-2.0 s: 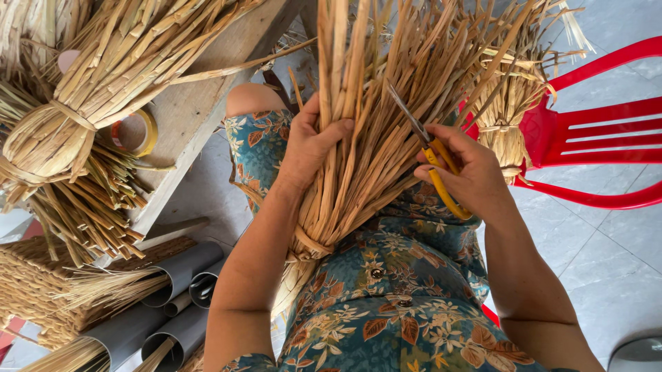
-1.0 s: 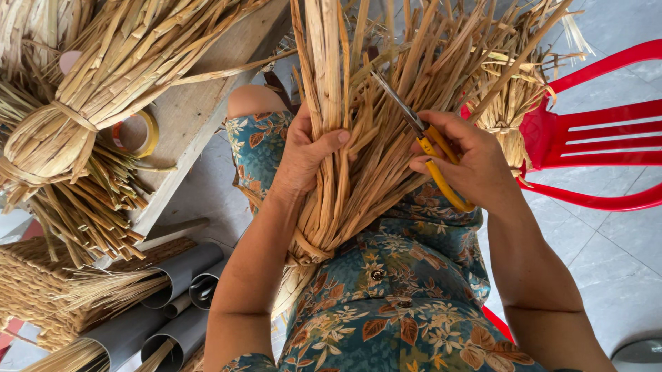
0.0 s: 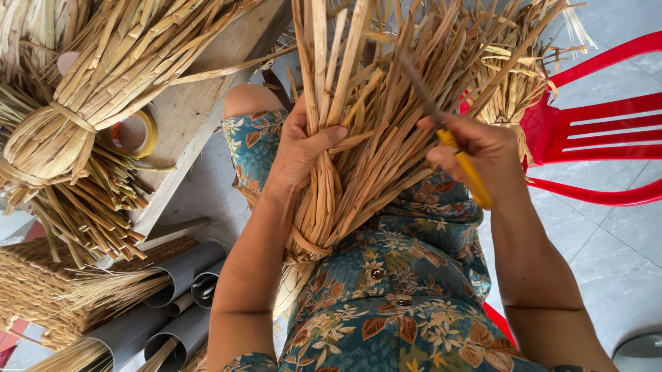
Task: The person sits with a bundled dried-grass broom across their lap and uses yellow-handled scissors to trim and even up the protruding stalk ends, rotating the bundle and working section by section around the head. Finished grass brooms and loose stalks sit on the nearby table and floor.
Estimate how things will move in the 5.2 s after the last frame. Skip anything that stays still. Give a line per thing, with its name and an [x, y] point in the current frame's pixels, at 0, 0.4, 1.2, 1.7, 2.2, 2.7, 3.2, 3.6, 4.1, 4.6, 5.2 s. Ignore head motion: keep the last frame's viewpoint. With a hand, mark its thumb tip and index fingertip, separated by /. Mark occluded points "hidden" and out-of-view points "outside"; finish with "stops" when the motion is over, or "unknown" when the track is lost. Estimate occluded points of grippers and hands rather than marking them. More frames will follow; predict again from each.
yellow-handled scissors: [446, 135] [453, 140] [456, 160] [426, 109] [431, 113] [438, 122] [445, 137] [437, 129] [438, 148] [435, 159] [443, 164]
tied bundle of brown dried stalks: [353, 161] [348, 161] [332, 160] [336, 161] [333, 162] [342, 162] [353, 160] [350, 161] [355, 161] [355, 164] [342, 170]
left hand: [344, 132]/[333, 88] [316, 120]/[310, 98] [248, 123]/[253, 101] [254, 125]/[262, 109] [281, 110]/[264, 77] [364, 147]/[346, 125] [353, 141]/[355, 129] [351, 144]/[353, 130] [345, 129]/[350, 80] [394, 111]/[355, 124] [316, 93]/[322, 81]
right hand: [432, 155]/[432, 119] [435, 166]/[436, 122] [442, 186]/[451, 138] [410, 137]/[409, 103] [412, 134]/[411, 100] [420, 146]/[423, 105] [428, 170]/[431, 113] [419, 157]/[419, 110] [418, 164]/[433, 131] [417, 172]/[433, 147] [427, 178]/[439, 149]

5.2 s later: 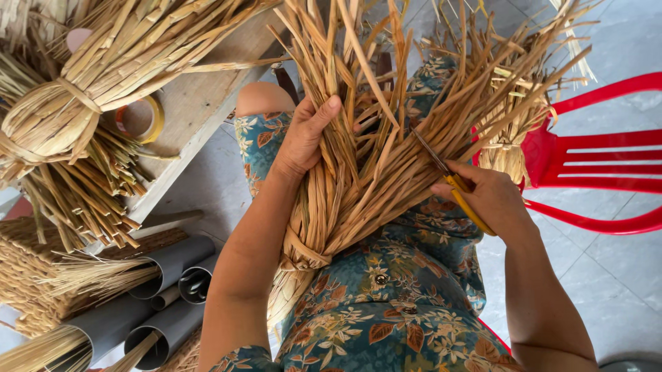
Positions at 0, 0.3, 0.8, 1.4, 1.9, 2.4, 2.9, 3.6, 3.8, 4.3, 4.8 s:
yellow-handled scissors: [452, 181] [479, 174] [437, 155] [476, 158] [477, 133] [505, 135] [514, 88] [559, 68] [521, 102] [489, 88] [505, 113]
left hand: [337, 100]/[344, 88] [328, 101]/[333, 92] [320, 99]/[332, 95] [343, 114]/[345, 113] [343, 117]/[349, 102] [346, 123]/[348, 121] [358, 128]/[357, 114] [361, 132]/[356, 123] [361, 131]/[359, 120] [360, 134]/[362, 115] [341, 114]/[346, 116]
right hand: [435, 192]/[448, 166] [454, 190]/[464, 150] [417, 166]/[425, 140] [446, 183]/[452, 125] [446, 159]/[453, 103] [466, 160]/[480, 100] [482, 120]/[506, 58] [518, 88]/[526, 55] [489, 127]/[493, 84] [458, 110]/[467, 81] [488, 122]/[484, 106]

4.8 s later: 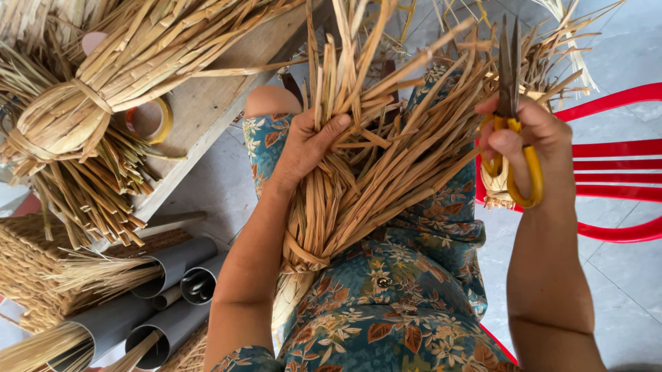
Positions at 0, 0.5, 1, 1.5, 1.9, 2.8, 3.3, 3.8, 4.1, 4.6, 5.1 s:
yellow-handled scissors: [507, 122] [469, 155] [437, 158] [423, 153] [415, 140] [411, 142] [409, 140] [407, 141] [447, 126] [441, 158] [426, 159]
left hand: [344, 120]/[349, 121] [319, 107]/[331, 115] [311, 101]/[325, 103] [309, 96]/[321, 104] [314, 97]/[330, 100] [313, 96]/[330, 99] [323, 102]/[330, 104] [325, 100]/[333, 105] [310, 96]/[323, 100] [284, 95]/[302, 93] [293, 95]/[309, 91]
right hand: [490, 131]/[486, 115] [452, 167]/[447, 146] [412, 178]/[416, 143] [398, 174]/[403, 135] [391, 162]/[400, 127] [386, 161]/[398, 126] [385, 158]/[395, 122] [384, 161]/[397, 132] [422, 137]/[429, 119] [420, 170]/[425, 147] [401, 180]/[409, 142]

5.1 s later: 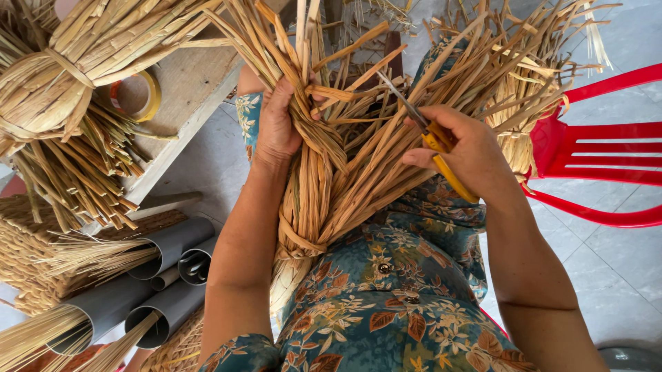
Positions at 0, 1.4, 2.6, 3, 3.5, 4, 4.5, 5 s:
yellow-handled scissors: [430, 138] [463, 167] [476, 167] [512, 167] [493, 147] [478, 149] [498, 141] [528, 133]
tied bundle of brown dried stalks: [336, 165] [367, 170] [348, 163] [344, 161] [341, 158] [337, 162] stops
left hand: [289, 68]/[306, 63] [382, 96]/[381, 60] [372, 92]/[382, 86] [365, 96]/[369, 86] [346, 90]/[355, 95] [324, 94]/[348, 87] [309, 95]/[336, 94] [314, 100]/[336, 109]
right hand: [403, 161]/[413, 121] [443, 180]/[451, 148] [455, 179]/[472, 136] [471, 190]/[509, 125] [457, 171]/[484, 111] [446, 175]/[469, 117] [470, 163]/[486, 113] [493, 149]/[520, 106]

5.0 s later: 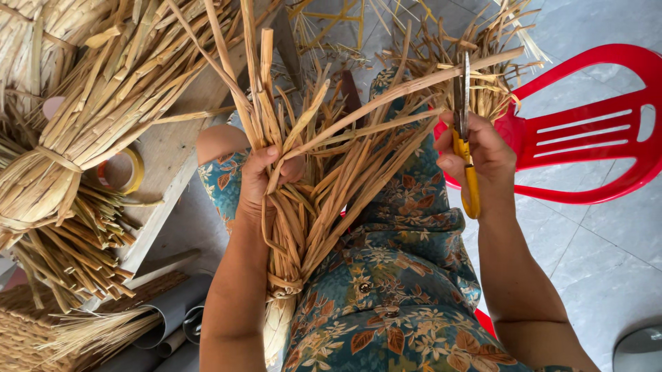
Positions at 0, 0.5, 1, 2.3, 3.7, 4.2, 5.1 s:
yellow-handled scissors: [462, 141] [495, 123] [439, 155] [466, 128] [390, 193] [441, 195] [396, 217]
tied bundle of brown dried stalks: [306, 200] [305, 201] [304, 198] [306, 198] [281, 201] [278, 199] [271, 200]
left hand: [271, 147]/[293, 151] [272, 145]/[294, 146] [292, 141]/[296, 140] [308, 145]/[310, 142] [222, 161]/[198, 106] [210, 163]/[219, 113] [206, 154]/[215, 141]
right hand: [436, 160]/[450, 119] [475, 136]/[488, 108] [411, 178]/[425, 130] [442, 146]/[448, 118] [377, 206]/[383, 183] [424, 212]/[432, 184] [382, 235]/[388, 211]

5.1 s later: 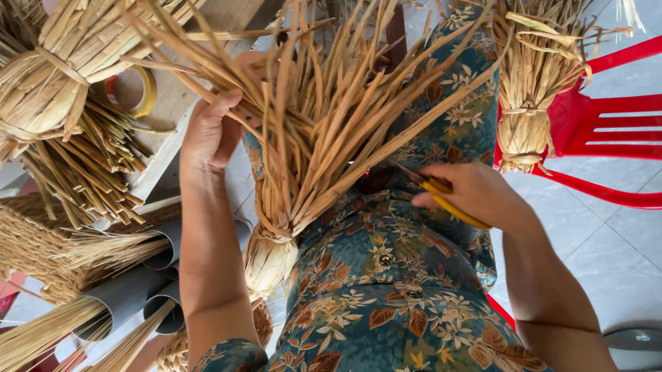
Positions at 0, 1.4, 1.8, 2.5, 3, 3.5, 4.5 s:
yellow-handled scissors: [430, 188] [423, 152] [423, 140] [442, 56] [484, 69] [543, 70] [569, 67]
tied bundle of brown dried stalks: [297, 149] [283, 151] [282, 148] [291, 146] [295, 150] [291, 148] [297, 151]
left hand: [232, 85]/[241, 70] [256, 101]/[269, 99] [244, 94]/[261, 92] [253, 100]/[279, 102] [265, 101]/[283, 104] [279, 102]/[278, 110] [296, 108]/[287, 119]
right hand: [413, 206]/[422, 180] [406, 178]/[406, 132] [405, 162]/[402, 124] [431, 64]/[419, 47] [458, 86]/[461, 58] [531, 68]/[520, 60] [521, 90]/[542, 44]

